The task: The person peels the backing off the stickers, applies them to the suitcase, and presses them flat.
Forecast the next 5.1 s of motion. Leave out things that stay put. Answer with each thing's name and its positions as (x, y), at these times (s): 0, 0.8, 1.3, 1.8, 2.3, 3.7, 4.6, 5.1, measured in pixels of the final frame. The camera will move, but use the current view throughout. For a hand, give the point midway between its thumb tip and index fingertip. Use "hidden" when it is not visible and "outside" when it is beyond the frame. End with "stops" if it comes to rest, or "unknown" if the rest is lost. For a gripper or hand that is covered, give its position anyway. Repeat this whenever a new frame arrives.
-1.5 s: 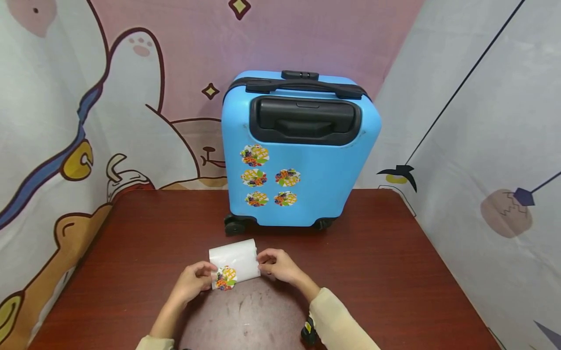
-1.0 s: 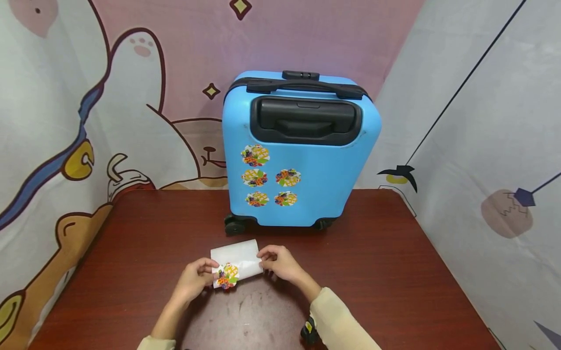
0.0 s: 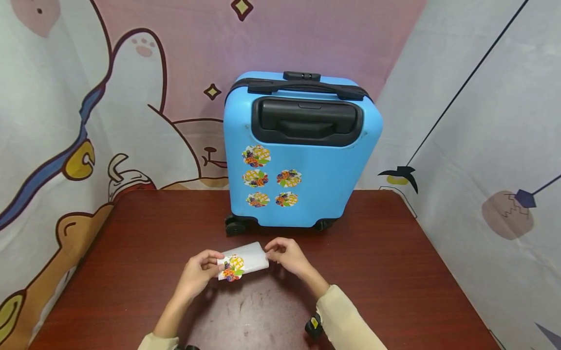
round colorful fruit sticker: (233, 267) (243, 269) (242, 270) (243, 270) (244, 272) (248, 271) (249, 273) (251, 264)
left hand: (229, 264) (241, 264) (242, 264) (242, 264) (242, 264) (231, 270) (247, 268) (246, 265)
right hand: (272, 253) (258, 260) (256, 263) (258, 265) (259, 266) (261, 266) (262, 265) (267, 264)

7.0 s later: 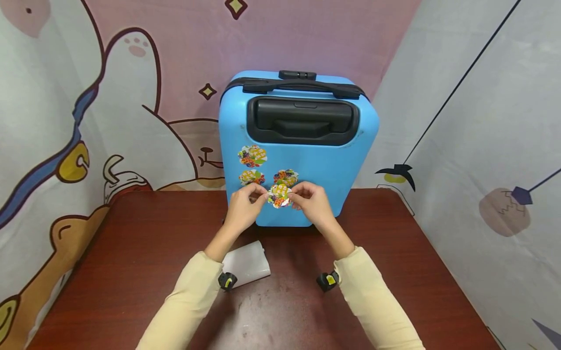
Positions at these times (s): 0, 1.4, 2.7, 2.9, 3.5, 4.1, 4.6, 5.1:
round colorful fruit sticker: (279, 196) (287, 160) (288, 156) stops
left hand: (274, 195) (281, 159) stops
right hand: (294, 195) (304, 158) (305, 155) (305, 155) (307, 157) (309, 159) (297, 149) (294, 160)

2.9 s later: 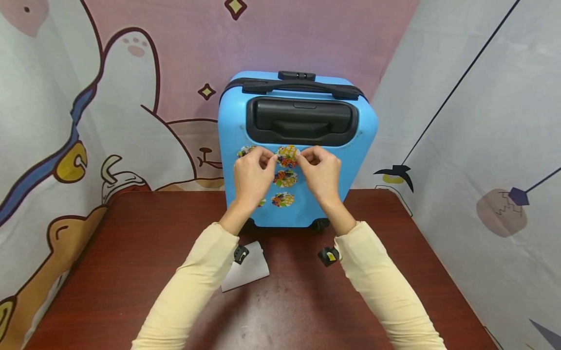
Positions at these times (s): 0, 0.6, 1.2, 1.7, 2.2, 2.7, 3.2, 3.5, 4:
right hand: (304, 156) (306, 157) (308, 159) (296, 149) (294, 161) (292, 159) (289, 159) (292, 171) (293, 155)

